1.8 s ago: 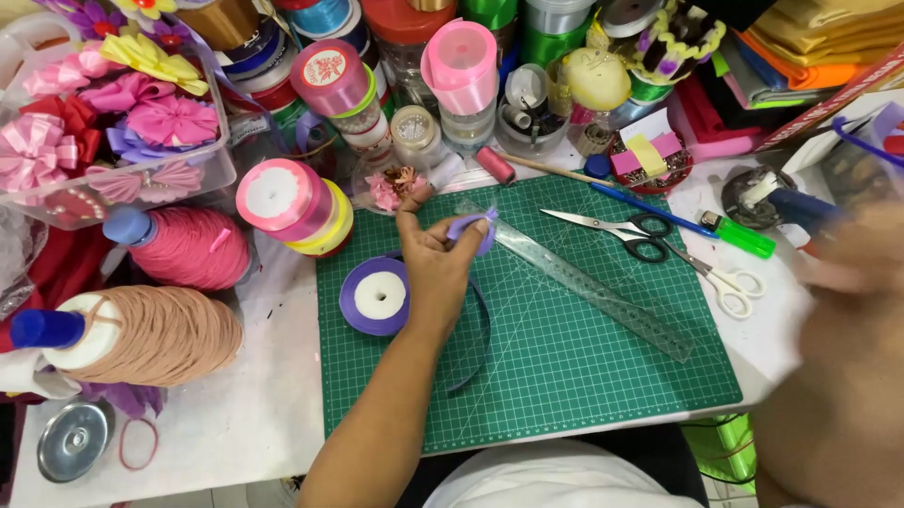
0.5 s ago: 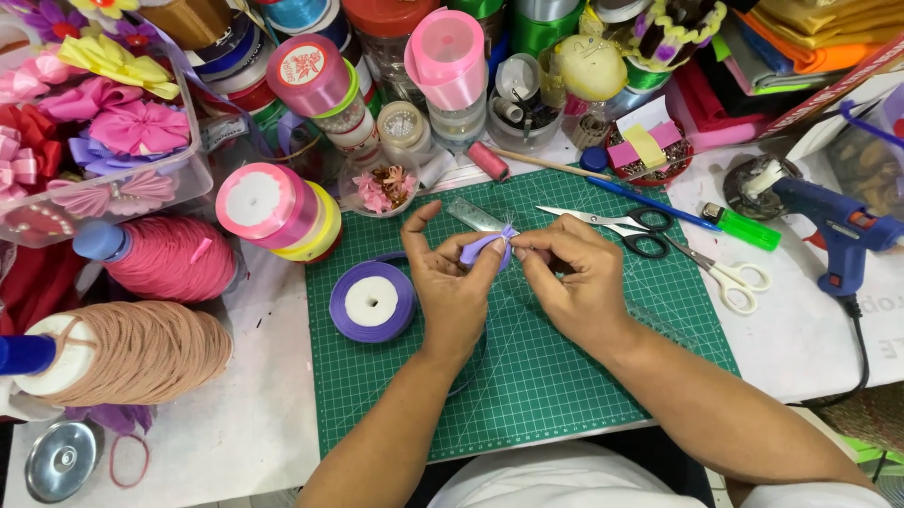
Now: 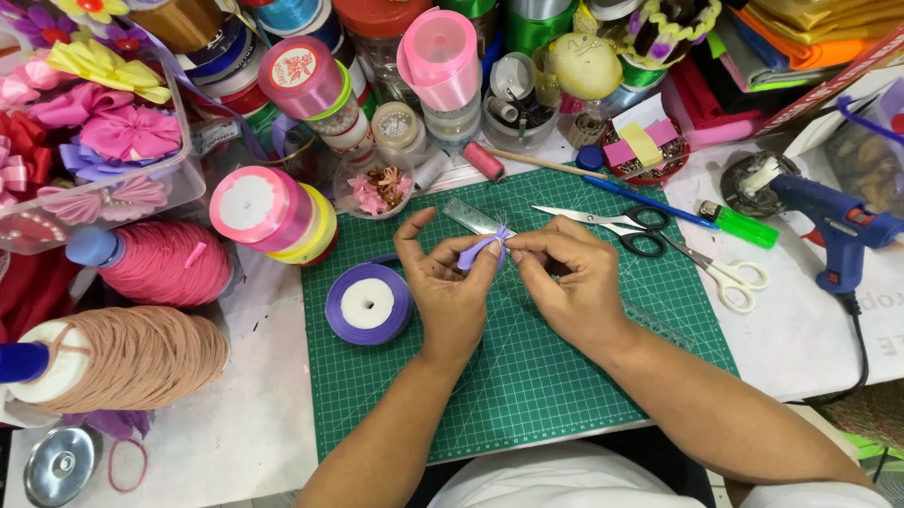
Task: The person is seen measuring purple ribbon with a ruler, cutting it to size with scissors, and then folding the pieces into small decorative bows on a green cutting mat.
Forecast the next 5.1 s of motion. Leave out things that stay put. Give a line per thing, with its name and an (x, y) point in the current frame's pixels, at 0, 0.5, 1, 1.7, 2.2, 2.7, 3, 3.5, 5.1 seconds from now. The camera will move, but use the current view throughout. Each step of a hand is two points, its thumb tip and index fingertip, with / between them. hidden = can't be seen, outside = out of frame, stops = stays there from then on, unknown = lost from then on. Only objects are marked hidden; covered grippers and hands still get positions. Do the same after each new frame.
small purple ribbon bow: (487, 247) (493, 249) (497, 261) (475, 241) (470, 239) (480, 253) (476, 252) (486, 254) (494, 262)
sewing needle with white thread: (508, 244) (513, 246) (520, 252) hidden hidden hidden hidden (529, 258) (520, 255)
left hand: (497, 245)/(431, 212) (505, 250)/(442, 210) (517, 261)/(462, 208) (487, 241)/(440, 195) (482, 240)/(429, 190) (489, 249)/(448, 202) (484, 248)/(439, 205) (494, 251)/(447, 206) (510, 261)/(465, 210)

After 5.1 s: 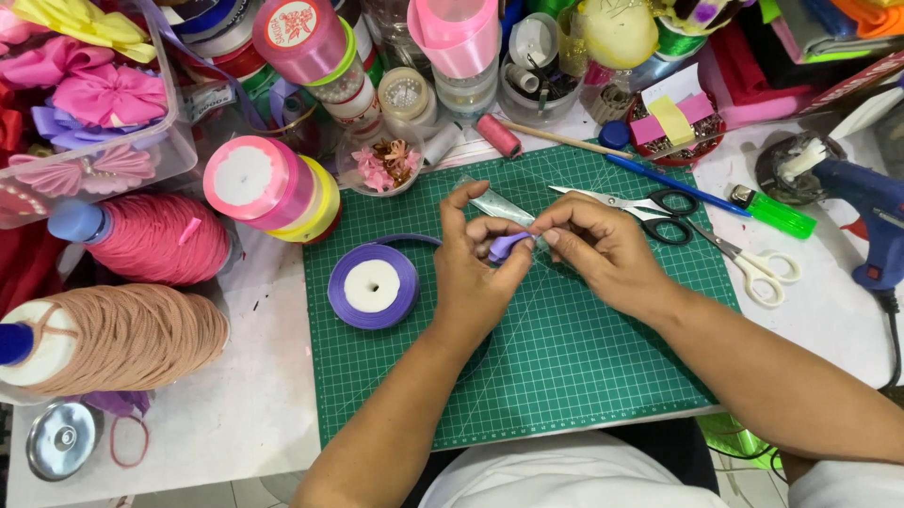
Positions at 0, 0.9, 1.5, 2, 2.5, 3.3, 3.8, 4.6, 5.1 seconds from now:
small purple ribbon bow: (510, 244) (489, 229) (475, 218) (478, 216) (495, 229) (498, 231) stops
sewing needle with white thread: (538, 237) hidden hidden hidden (517, 228) stops
left hand: (527, 243)/(481, 186) (503, 227)/(465, 182) (486, 215)/(440, 176) (482, 209)/(423, 169) (505, 225)/(439, 182) (507, 229)/(441, 185) (511, 230)/(451, 187) stops

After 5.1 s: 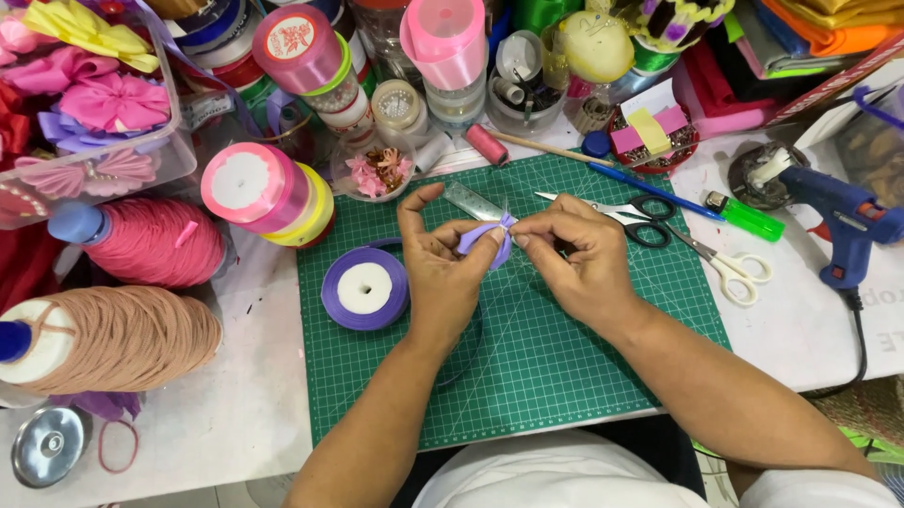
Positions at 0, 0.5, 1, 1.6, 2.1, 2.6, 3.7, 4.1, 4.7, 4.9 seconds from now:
small purple ribbon bow: (490, 234) (493, 238) (498, 238) (510, 245) (472, 227) (477, 221) (483, 230) stops
sewing needle with white thread: (511, 230) (511, 231) (521, 232) (562, 237) hidden hidden (505, 229) stops
left hand: (498, 233)/(440, 189) (502, 236)/(445, 192) (507, 239)/(451, 191) (519, 251)/(477, 197) (485, 227)/(435, 179) (487, 221)/(436, 174) (492, 227)/(433, 182) stops
right hand: (519, 234)/(510, 228) (514, 239)/(514, 233) (519, 237)/(520, 236) (568, 216)/(565, 223) unknown

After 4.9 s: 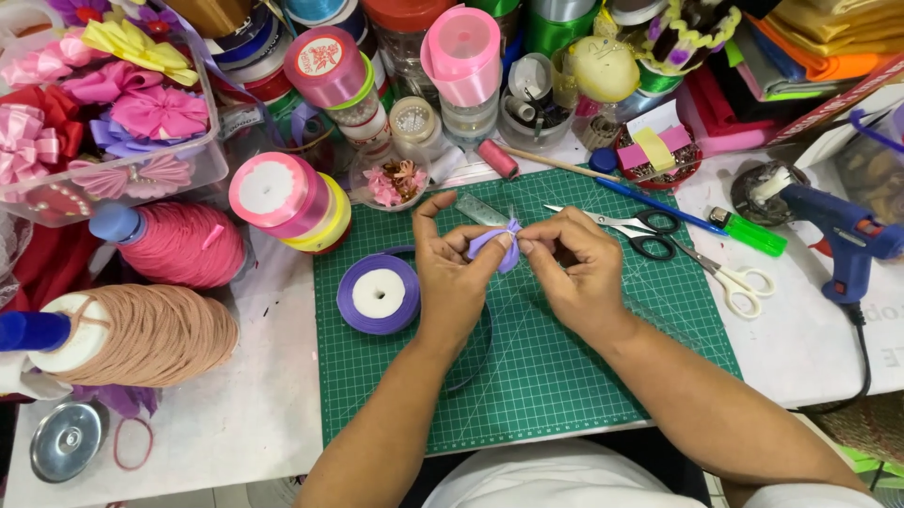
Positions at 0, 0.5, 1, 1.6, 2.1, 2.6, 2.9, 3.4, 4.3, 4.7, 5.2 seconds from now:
small purple ribbon bow: (499, 241) (497, 240) (505, 257) (504, 253) (505, 259) (504, 262) (506, 259) (511, 259) (518, 261) (503, 251) (445, 223)
sewing needle with white thread: (516, 236) (520, 239) (523, 245) hidden hidden (696, 237) (568, 246) (551, 254) (540, 256) (581, 254) (622, 278)
left hand: (505, 237)/(453, 198) (507, 238)/(456, 194) (524, 253)/(476, 201) (516, 253)/(474, 197) (514, 257)/(475, 200) (515, 257)/(480, 206) (514, 255)/(479, 205) (520, 258)/(481, 204) (533, 263)/(491, 206) (516, 251)/(476, 200) (458, 219)/(414, 179)

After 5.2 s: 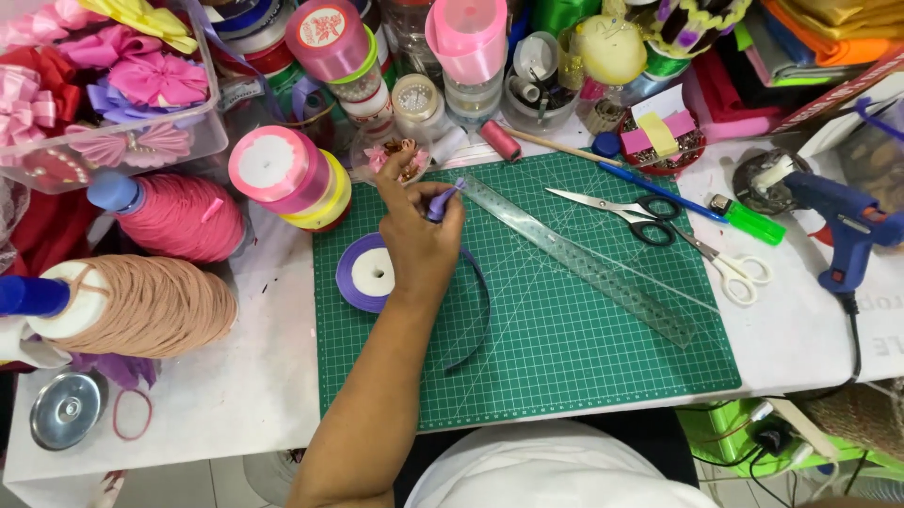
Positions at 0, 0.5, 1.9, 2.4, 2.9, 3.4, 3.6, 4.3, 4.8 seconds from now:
small purple ribbon bow: (442, 202) (433, 192) (443, 191) (463, 203) stops
black-handled scissors: (619, 210) (619, 210) (642, 222) (618, 214) (561, 223) stops
sewing needle with white thread: (617, 256) (652, 279) (599, 165) stops
left hand: (455, 198)/(411, 155) (444, 185)/(393, 157) (452, 183)/(412, 164) (474, 193)/(434, 165) stops

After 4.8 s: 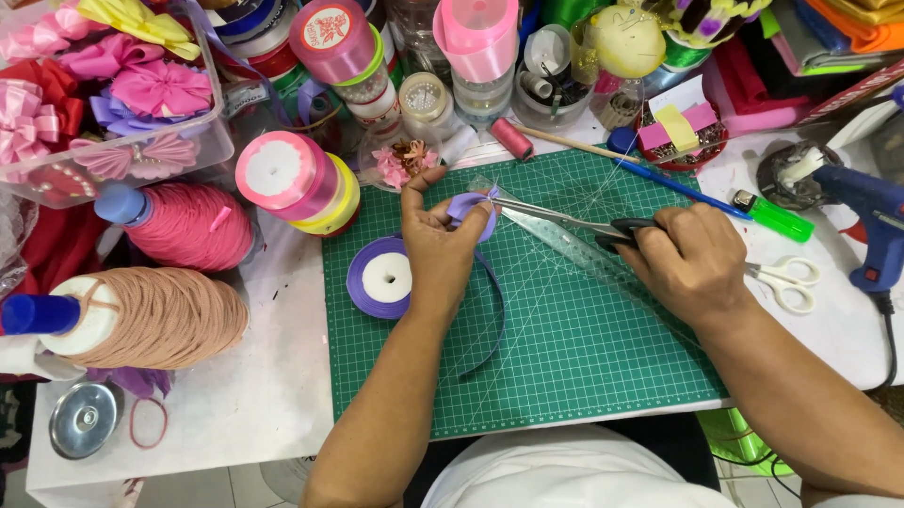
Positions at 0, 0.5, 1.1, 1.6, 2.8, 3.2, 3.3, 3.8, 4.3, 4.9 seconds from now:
small purple ribbon bow: (475, 209) (474, 209) (476, 209) (482, 200) (518, 223) (522, 224) (524, 227) (510, 225) (512, 242) (518, 233)
black-handled scissors: (576, 223) (576, 222) (585, 223) (580, 205) (556, 234) (560, 234) (557, 236) (549, 236) (551, 248) (555, 236)
left hand: (488, 205)/(446, 173) (489, 205)/(447, 173) (491, 204)/(447, 173) (496, 188)/(455, 156) (537, 219)/(488, 161) (544, 228)/(496, 166) (544, 230)/(497, 168) (528, 224)/(484, 166) (530, 246)/(504, 177) (535, 233)/(502, 175)
right hand: (617, 241)/(652, 237) (616, 239)/(652, 238) (616, 237)/(652, 230) (582, 230)/(595, 223) (554, 298)/(572, 249) (553, 309)/(579, 251) (552, 306)/(580, 258) (551, 288)/(578, 275) (548, 298)/(578, 271) (553, 283)/(585, 251)

